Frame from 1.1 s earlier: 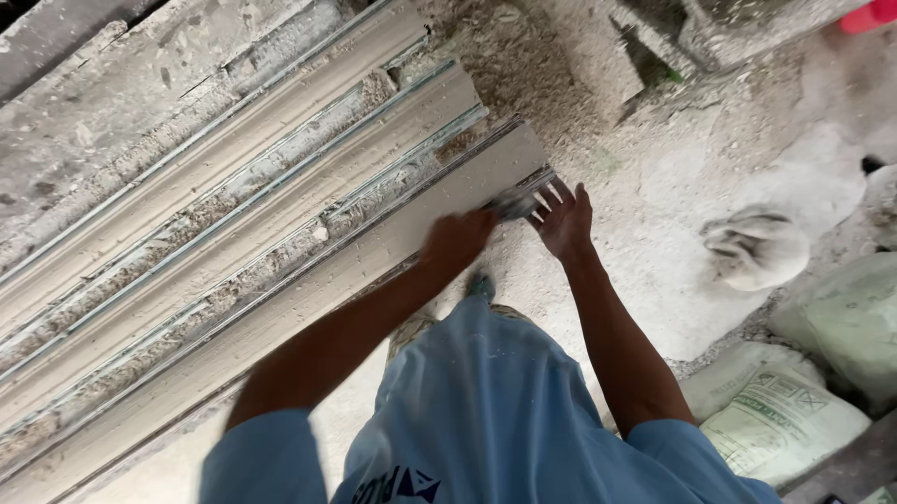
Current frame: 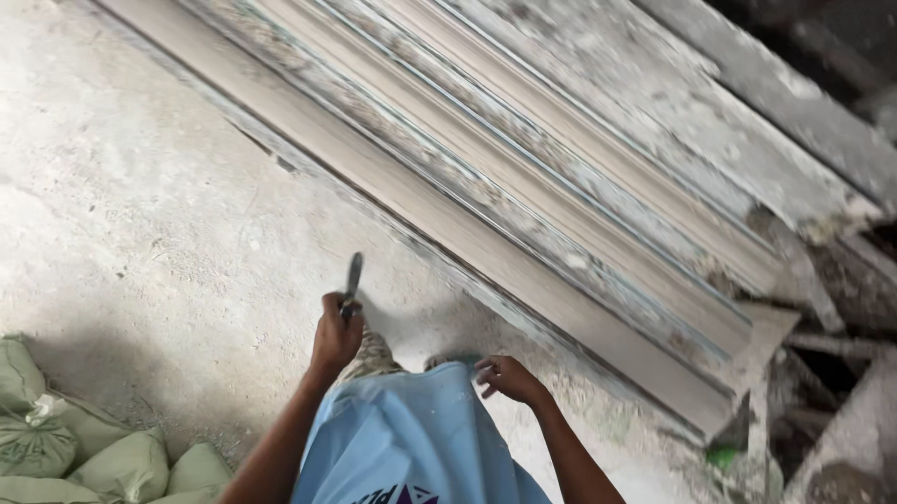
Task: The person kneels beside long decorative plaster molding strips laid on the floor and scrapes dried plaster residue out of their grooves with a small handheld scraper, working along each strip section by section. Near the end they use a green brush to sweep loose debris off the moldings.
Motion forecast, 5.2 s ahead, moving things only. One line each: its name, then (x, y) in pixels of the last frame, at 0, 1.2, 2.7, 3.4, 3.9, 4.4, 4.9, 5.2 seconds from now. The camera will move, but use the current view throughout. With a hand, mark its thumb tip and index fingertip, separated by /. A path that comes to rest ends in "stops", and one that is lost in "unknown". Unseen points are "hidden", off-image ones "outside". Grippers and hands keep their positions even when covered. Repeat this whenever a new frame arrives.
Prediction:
purple-handled metal scraper: (350, 287) (33, 76) outside outside stops
left hand: (359, 313)/(348, 297) (29, 67)/(41, 72) outside outside outside outside outside outside
right hand: (473, 368)/(473, 365) (71, 40)/(77, 35) outside outside outside outside outside outside

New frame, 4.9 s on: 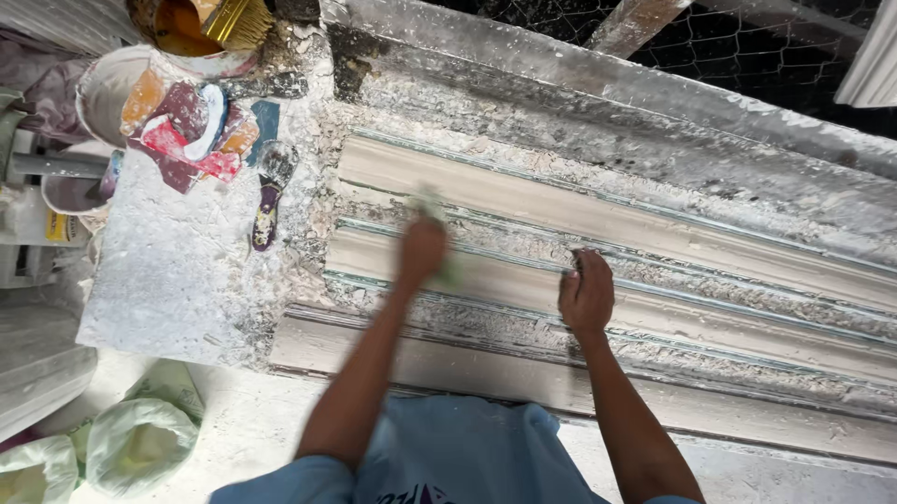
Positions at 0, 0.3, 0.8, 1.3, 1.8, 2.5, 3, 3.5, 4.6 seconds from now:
green hand brush: (436, 238) (431, 205) (310, 111) (380, 150) (371, 151) (464, 177) (385, 142) (528, 183) (595, 248)
left hand: (438, 219)/(422, 191) (428, 186)/(426, 191) (336, 126)/(335, 101) (411, 135)/(409, 111) (403, 148)/(402, 139) (509, 163)/(504, 144) (406, 148)/(388, 131) (527, 169)/(523, 140) (624, 254)/(613, 213)
right hand: (574, 269)/(578, 252) (578, 272)/(582, 253) (575, 272)/(579, 256) (573, 272)/(577, 258) (634, 276)/(642, 262) (637, 279)/(642, 264) (636, 279)/(640, 267) (635, 280)/(639, 266) (656, 277)/(662, 252)

